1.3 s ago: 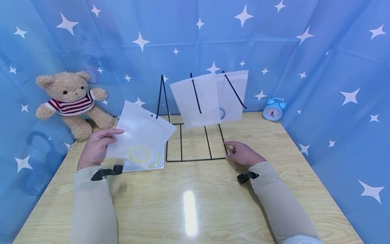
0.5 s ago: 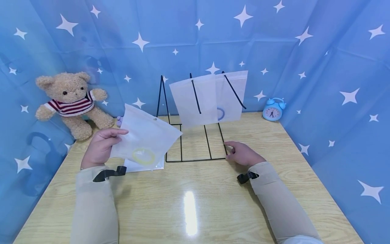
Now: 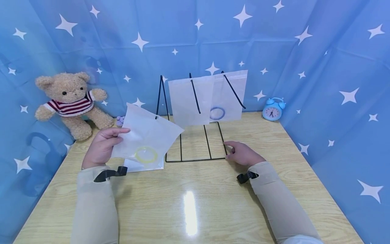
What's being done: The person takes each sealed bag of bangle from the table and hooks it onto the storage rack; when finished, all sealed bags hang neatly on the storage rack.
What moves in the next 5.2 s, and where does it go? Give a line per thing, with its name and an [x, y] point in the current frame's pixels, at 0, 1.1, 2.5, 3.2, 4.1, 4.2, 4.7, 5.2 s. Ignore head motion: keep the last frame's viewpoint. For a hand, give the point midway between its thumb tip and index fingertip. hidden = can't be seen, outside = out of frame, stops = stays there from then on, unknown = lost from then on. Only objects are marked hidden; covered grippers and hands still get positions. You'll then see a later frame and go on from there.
white sealed bag with yellow bangle: [147, 137] [151, 122] [156, 107] [161, 104] stops
white sealed bag with yellow bangle: [146, 167] [146, 167] [146, 167] [146, 167] [146, 167] [148, 148] stops
left hand: [131, 134] [137, 128] [147, 126] [137, 128] [132, 139] [132, 139] [134, 139] [138, 142]

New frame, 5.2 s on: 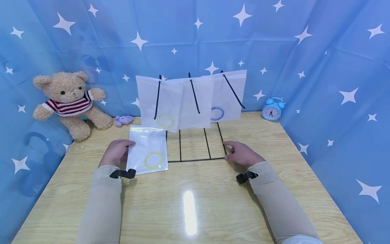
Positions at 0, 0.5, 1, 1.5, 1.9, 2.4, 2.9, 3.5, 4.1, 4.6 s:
white sealed bag with yellow bangle: [148, 149] [145, 145] [139, 139] [131, 130] [125, 123] [118, 121] [120, 122] [125, 130] [144, 134] [149, 135]
left hand: [137, 142] [135, 140] [127, 135] [119, 129] [114, 125] [108, 125] [109, 125] [112, 127] [129, 128] [134, 128]

